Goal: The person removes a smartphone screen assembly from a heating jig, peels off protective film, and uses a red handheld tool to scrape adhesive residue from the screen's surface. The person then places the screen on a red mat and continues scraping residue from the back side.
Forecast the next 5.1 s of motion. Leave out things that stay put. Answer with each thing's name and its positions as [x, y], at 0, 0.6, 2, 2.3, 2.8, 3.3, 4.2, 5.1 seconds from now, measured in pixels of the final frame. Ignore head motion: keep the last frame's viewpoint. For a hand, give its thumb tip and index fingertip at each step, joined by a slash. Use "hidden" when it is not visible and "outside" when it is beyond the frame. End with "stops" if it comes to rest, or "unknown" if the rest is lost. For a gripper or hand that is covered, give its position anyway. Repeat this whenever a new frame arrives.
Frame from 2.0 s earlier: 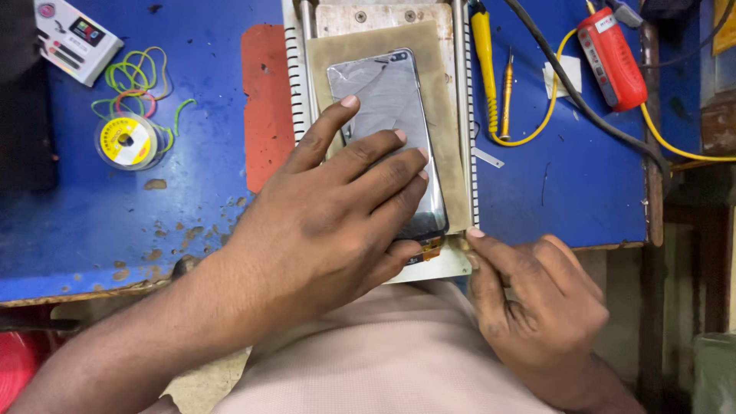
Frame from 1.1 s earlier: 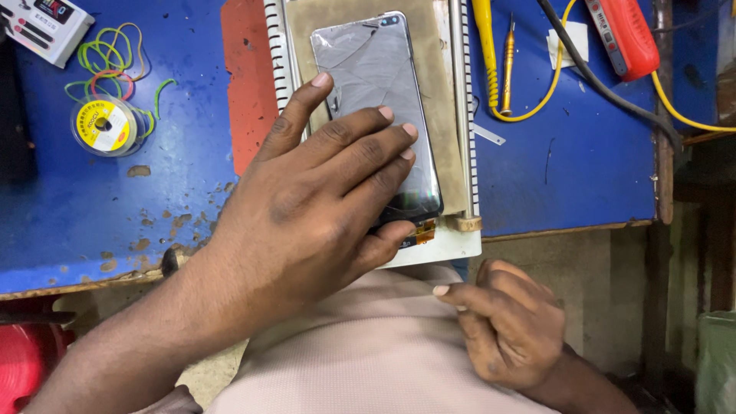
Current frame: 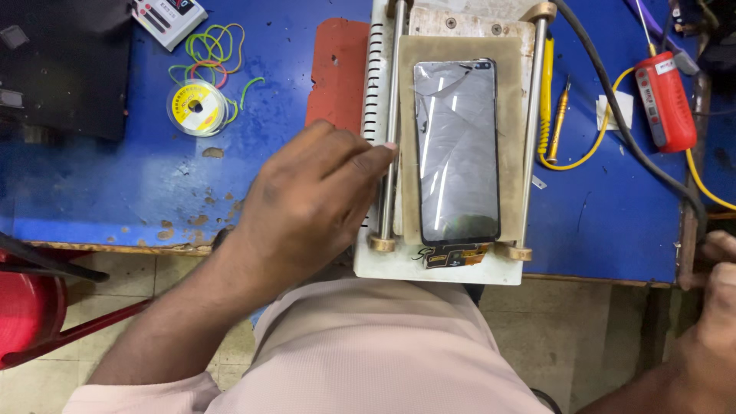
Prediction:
thin cutting wire: [477, 217] [456, 156] [392, 210] hidden hidden hidden [340, 232] [388, 278]
left hand: [376, 179]/[392, 150] [373, 177]/[375, 171] [339, 227]/[333, 233] [357, 219]/[353, 224] [416, 223]/[405, 210] [367, 263]/[360, 247] [316, 247]/[309, 241] [339, 310]/[368, 287]
right hand: [722, 274]/[705, 253] [639, 181]/[651, 167] [530, 158]/[438, 132] [547, 156]/[425, 144] [532, 140]/[423, 134] [525, 121]/[426, 134] [523, 125]/[428, 117] [511, 132]/[427, 112]

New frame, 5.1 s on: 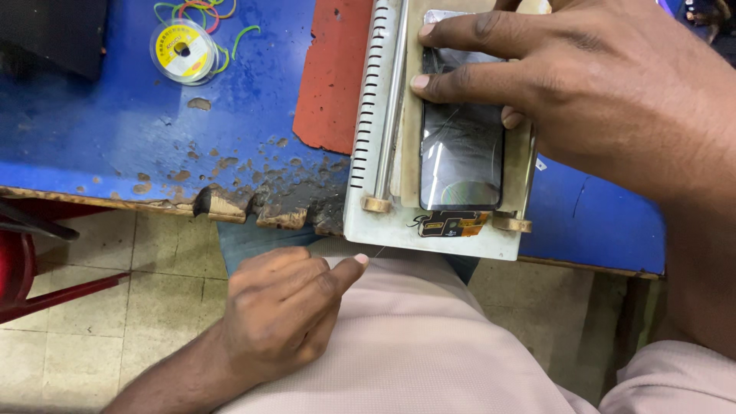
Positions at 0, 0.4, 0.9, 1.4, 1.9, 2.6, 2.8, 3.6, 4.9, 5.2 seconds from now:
thin cutting wire: [378, 252] [385, 255] [392, 254] [411, 259] [407, 259] [414, 258] hidden hidden [419, 259] [421, 265]
left hand: [325, 284]/[358, 260] [323, 302]/[354, 274] [320, 311]/[349, 290] [352, 333]/[391, 306] [344, 332]/[378, 306] [354, 345]/[389, 321] [357, 357]/[393, 332] [321, 337]/[340, 318] [280, 232]/[277, 218] [364, 291]/[351, 251]
right hand: [516, 107]/[431, 78] [517, 102]/[431, 73] [514, 105]/[434, 70] [508, 101]/[432, 68] [507, 100]/[429, 62] [509, 81]/[431, 51] [511, 77]/[428, 44] [540, 206]/[549, 142] [529, 189]/[538, 183] [500, 282]/[496, 266]

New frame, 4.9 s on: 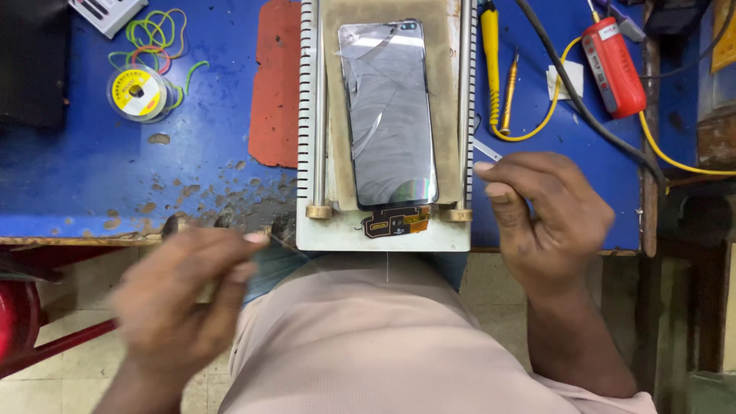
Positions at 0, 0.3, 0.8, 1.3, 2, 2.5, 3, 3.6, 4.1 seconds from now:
thin cutting wire: [386, 262] [393, 268] [389, 259] hidden hidden hidden [493, 214] [505, 194] hidden
left hand: [249, 251]/[245, 238] [344, 301]/[327, 262] [417, 406]/[407, 382] [271, 361]/[273, 317] [207, 409]/[191, 391] [377, 215]/[381, 196] [378, 213]/[383, 204] [378, 217]/[381, 209] [376, 218]/[380, 213]
right hand: [487, 181]/[497, 175] [466, 276]/[465, 261] [367, 285]/[403, 261] [448, 272]/[467, 266] [410, 386]/[420, 349] [491, 194]/[542, 193] [522, 202]/[562, 226] [565, 191]/[604, 221] [601, 193]/[640, 231]

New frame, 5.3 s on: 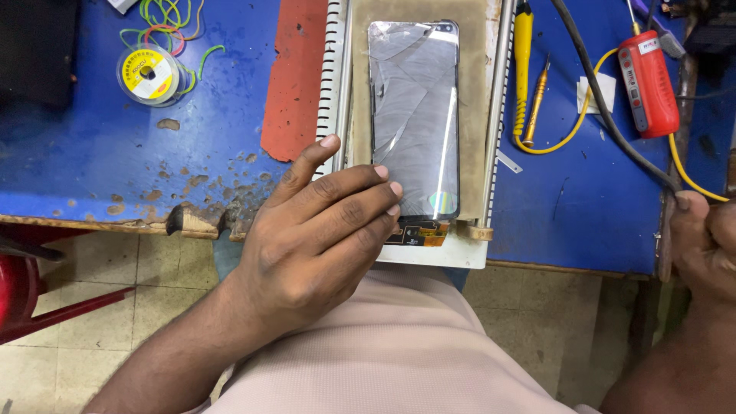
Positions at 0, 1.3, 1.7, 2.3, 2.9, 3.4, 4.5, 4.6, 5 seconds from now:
left hand: [388, 225]/[392, 220] [384, 226]/[389, 220] [391, 229]/[397, 213] [384, 228]/[407, 219] [59, 60]/[111, 116] [219, 33]/[261, 74] [359, 63]/[341, 17] [251, 24]/outside outside
right hand: [687, 201]/[691, 227] [714, 175]/[703, 183] outside/[722, 220] [705, 219]/[693, 207] outside/[716, 145] outside/[701, 132] [483, 199]/[445, 146] [557, 183]/[528, 193] outside/[700, 139]

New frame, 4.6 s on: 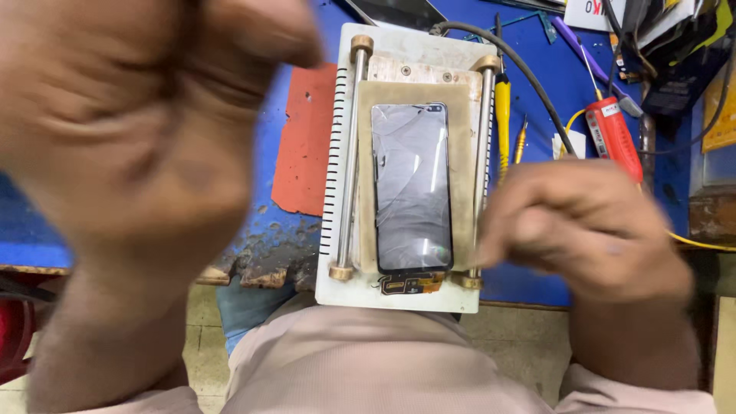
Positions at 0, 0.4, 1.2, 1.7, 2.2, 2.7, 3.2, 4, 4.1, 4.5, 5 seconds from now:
thin cutting wire: hidden hidden hidden [333, 160] hidden hidden hidden hidden hidden [378, 197] [379, 211]
left hand: [282, 120]/[262, 99] [239, 57]/[247, 86] [103, 54]/[159, 96] [190, 99]/[237, 155] [315, 121]/[297, 128] [326, 134]/[321, 124] [315, 158]/[327, 146] [324, 180]/[341, 159] [326, 185]/[342, 164] [308, 217]/[327, 196] [318, 243]/[341, 219]
right hand: [540, 230]/[515, 238] [710, 154]/[658, 193] outside/[697, 188] outside/[733, 209] [543, 134]/[559, 140] [514, 92]/[508, 86] [510, 108]/[494, 110] [522, 189]/[509, 186] [522, 199]/[511, 195] [515, 227]/[505, 221] [527, 274]/[517, 270]

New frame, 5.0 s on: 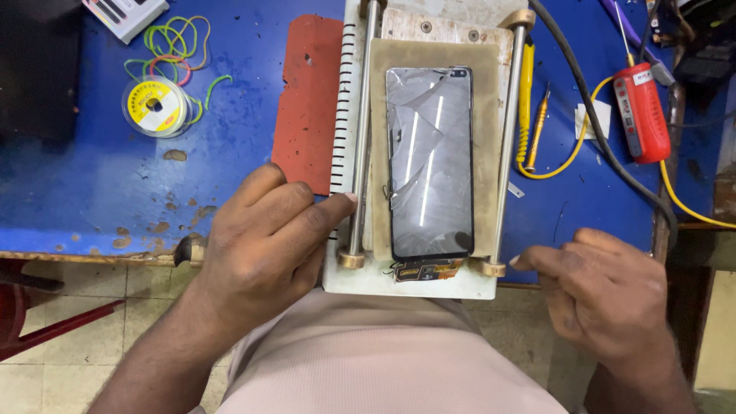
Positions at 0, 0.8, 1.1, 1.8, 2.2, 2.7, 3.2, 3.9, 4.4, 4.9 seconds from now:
left hand: [320, 225]/[346, 199] [303, 245]/[324, 222] [291, 239]/[309, 221] [295, 235]/[312, 219] [297, 233]/[314, 217] [304, 232]/[322, 215] [306, 233]/[321, 217] [322, 244]/[340, 220] [349, 248]/[355, 240] [322, 267]/[332, 255]
right hand: [538, 255]/[530, 251] [554, 239]/[546, 238] [576, 226]/[568, 229] [511, 217]/[515, 214] [503, 225]/[526, 236] [614, 245]/[580, 251] [511, 228]/[526, 218] [548, 247]/[534, 250] [580, 240]/[563, 243] [544, 239]/[535, 239]

